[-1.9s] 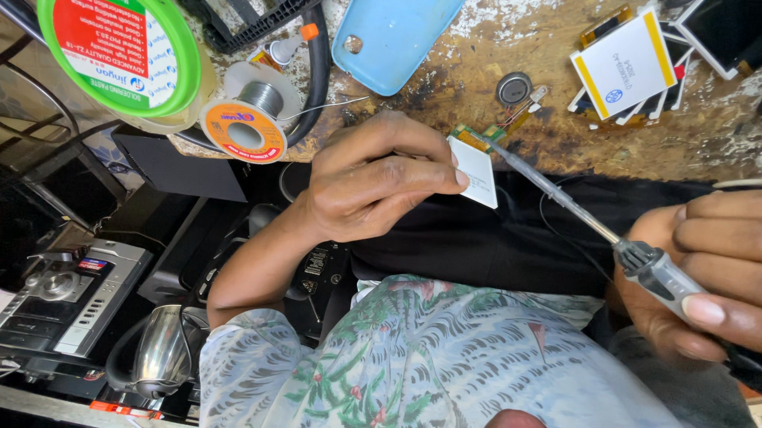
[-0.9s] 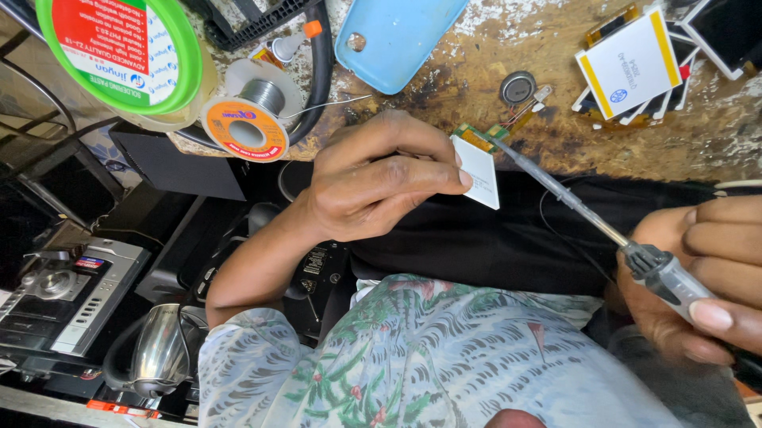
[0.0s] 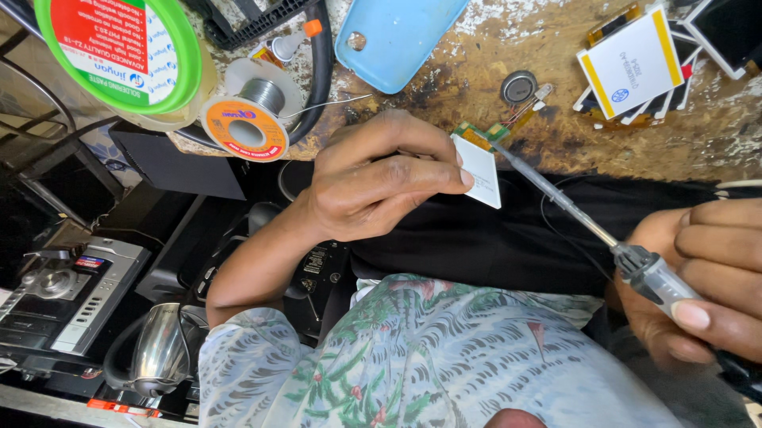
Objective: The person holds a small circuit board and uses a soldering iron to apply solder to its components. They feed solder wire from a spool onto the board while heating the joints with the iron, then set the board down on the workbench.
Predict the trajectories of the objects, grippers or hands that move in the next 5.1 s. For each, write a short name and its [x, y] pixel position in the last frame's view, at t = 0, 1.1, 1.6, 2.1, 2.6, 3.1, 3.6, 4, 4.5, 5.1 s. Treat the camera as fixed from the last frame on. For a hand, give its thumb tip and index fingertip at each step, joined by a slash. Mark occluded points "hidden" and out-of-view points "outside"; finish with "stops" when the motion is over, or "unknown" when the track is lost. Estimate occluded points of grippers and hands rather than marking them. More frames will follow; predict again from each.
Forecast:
grey soldering iron: [629, 258] [638, 257] [648, 230] [602, 258] [501, 266] [537, 362] outside outside outside outside
small white LCD screen with orange ribbon: [479, 171] [477, 171] [472, 186] [456, 243] [444, 264] [448, 280] outside outside outside outside
left hand: [445, 182]/[467, 175] [443, 179]/[465, 175] [435, 190]/[458, 181] [427, 232]/[443, 227] [418, 255]/[430, 249] [412, 286]/[419, 264] outside outside outside [621, 359]/[706, 381]
right hand: [706, 381]/[690, 311] [726, 384]/[705, 309] [680, 290]/[682, 270] [579, 326]/[607, 312] [485, 278]/[475, 298] [505, 369]/[502, 371] outside outside outside outside

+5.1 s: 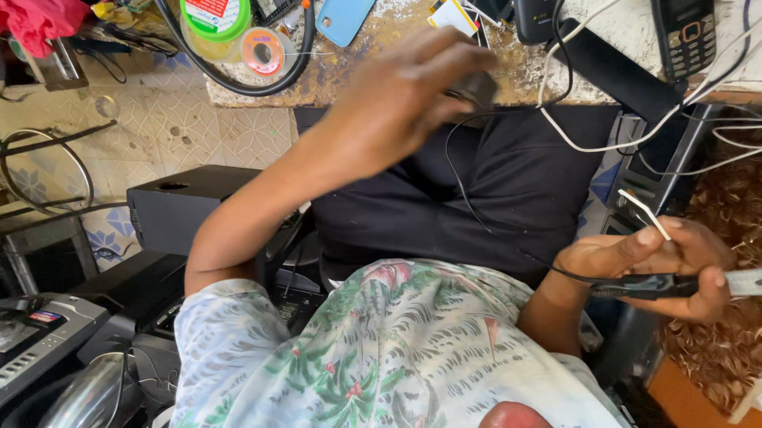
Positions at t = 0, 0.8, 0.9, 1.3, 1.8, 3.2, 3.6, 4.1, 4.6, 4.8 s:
grey soldering iron: [741, 283] [670, 248] [668, 249] [655, 253] [624, 270] [396, 102] [397, 95] [403, 88] [423, 95] [428, 101]
small white LCD screen with orange ribbon: [645, 213] [588, 190] [586, 190] [569, 196] [537, 212] [350, 132] [351, 119] [358, 114] stops
grey laminated metal block: [474, 92] [379, 63] [381, 62] hidden hidden [367, 58] stops
left hand: [471, 108]/[493, 69] [363, 68]/[387, 48] [367, 65]/[390, 48] [379, 66]/[390, 57] [357, 71]/[379, 67] [359, 141]/[341, 104] [362, 133]/[353, 102] [364, 136]/[353, 94] [373, 136]/[344, 92] [370, 132]/[348, 98]
right hand: [661, 240]/[696, 262] [605, 215]/[636, 230] [602, 215]/[633, 231] [584, 221]/[615, 237] [557, 233]/[581, 254] [356, 144]/[363, 140] [357, 142]/[362, 128] [367, 140]/[365, 121] [377, 141]/[377, 126] [378, 143]/[380, 127]

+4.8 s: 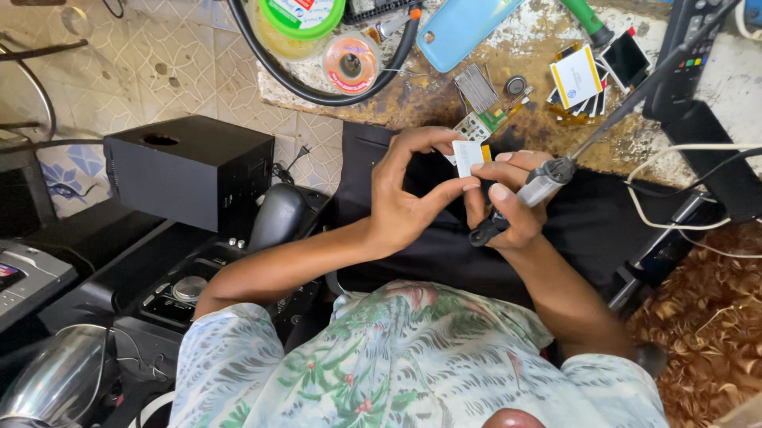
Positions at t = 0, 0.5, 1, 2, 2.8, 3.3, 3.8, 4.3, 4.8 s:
grey soldering iron: [560, 171] [640, 144] [644, 141] [633, 150] [623, 183] [620, 176] [651, 155] [542, 89] [508, 104]
small white LCD screen with orange ribbon: [469, 157] [480, 135] [477, 137] [481, 137] [485, 139] [489, 137] [489, 163] [445, 192] [434, 181]
green and white phone circuit board: [475, 128] [475, 128] [475, 128] [475, 128] [475, 128] [475, 128] [475, 128] [475, 128] [467, 145]
left hand: [469, 178]/[452, 135] [487, 165]/[450, 137] [491, 165]/[452, 138] [494, 161]/[458, 137] [501, 159]/[466, 136] [504, 154]/[468, 131] [497, 191]/[465, 158] [428, 186]/[429, 163] [447, 158]/[452, 168]
right hand: [474, 191]/[499, 190] [568, 232]/[615, 192] [628, 195]/[652, 185] [665, 193]/[636, 187] [671, 226]/[660, 207] [705, 213]/[673, 191] [681, 232]/[687, 169] [520, 110]/[514, 120] [470, 117]/[478, 86]

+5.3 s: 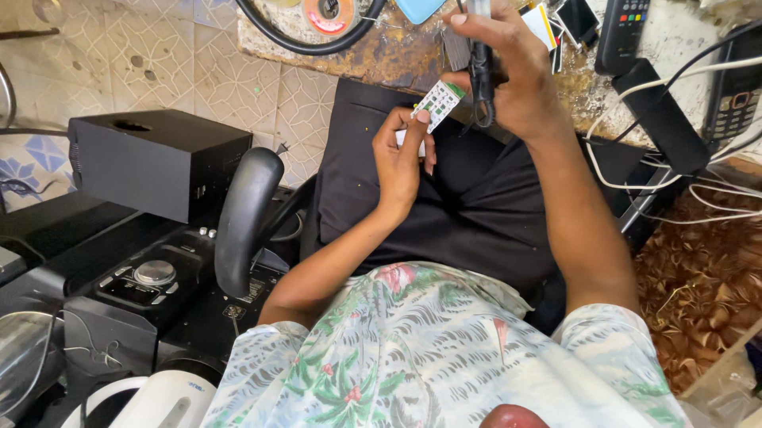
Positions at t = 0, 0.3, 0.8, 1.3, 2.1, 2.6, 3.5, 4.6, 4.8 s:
grey soldering iron: [479, 30] [475, 35] [459, 33] [479, 33] [476, 102] [497, 79] [558, 55] [576, 73] [573, 79]
small white LCD screen with orange ribbon: [408, 141] [408, 142] [408, 140] [392, 147] [414, 115] [431, 107] [439, 99] [448, 98] [450, 97]
green and white phone circuit board: [439, 102] [435, 105] [431, 105] [430, 104] [450, 89] stops
left hand: [424, 114]/[421, 137] [422, 113]/[420, 134] [417, 112]/[420, 126] [385, 126]/[385, 114] [410, 123]/[405, 93] [434, 130]/[417, 85] [454, 112]/[422, 85] [463, 112]/[427, 88] [465, 110]/[427, 88]
right hand: [439, 75]/[459, 25] [432, 81]/[455, 27] [423, 80]/[439, 29] [437, 82]/[464, 28] [437, 145]/[454, 132] [452, 130]/[477, 108] [527, 120]/[541, 85] [590, 98]/[590, 108] [590, 104]/[589, 116]

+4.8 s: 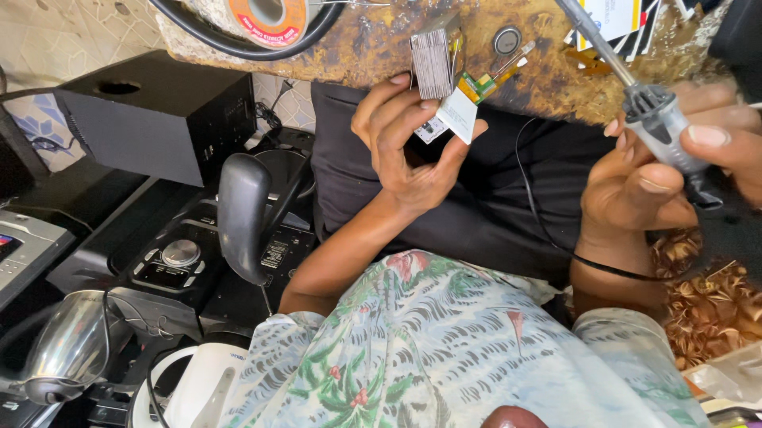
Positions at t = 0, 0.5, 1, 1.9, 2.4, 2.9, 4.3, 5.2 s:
grey soldering iron: [648, 105] [651, 118] [662, 145] [643, 158] [636, 159] [620, 162] stops
left hand: [481, 126]/[425, 111] [478, 130]/[429, 117] [481, 134]/[436, 111] stops
right hand: [665, 174]/[664, 152] [689, 172]/[632, 154] [757, 226]/[707, 172] [739, 233]/[684, 178] [738, 222]/[682, 180] [722, 224]/[668, 188] [715, 222]/[657, 190] [712, 218]/[655, 190]

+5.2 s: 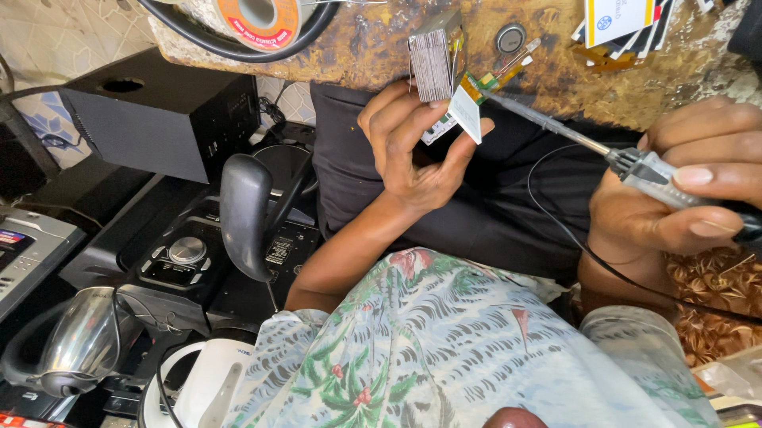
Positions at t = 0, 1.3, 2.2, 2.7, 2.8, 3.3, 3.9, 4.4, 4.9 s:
right hand: [725, 228]/[666, 193] [726, 231]/[669, 194] [717, 217]/[671, 190] [715, 222]/[663, 195] [713, 229]/[662, 194] [708, 229]/[657, 188] [702, 221]/[653, 184] [699, 223]/[659, 179] [695, 219]/[658, 179]

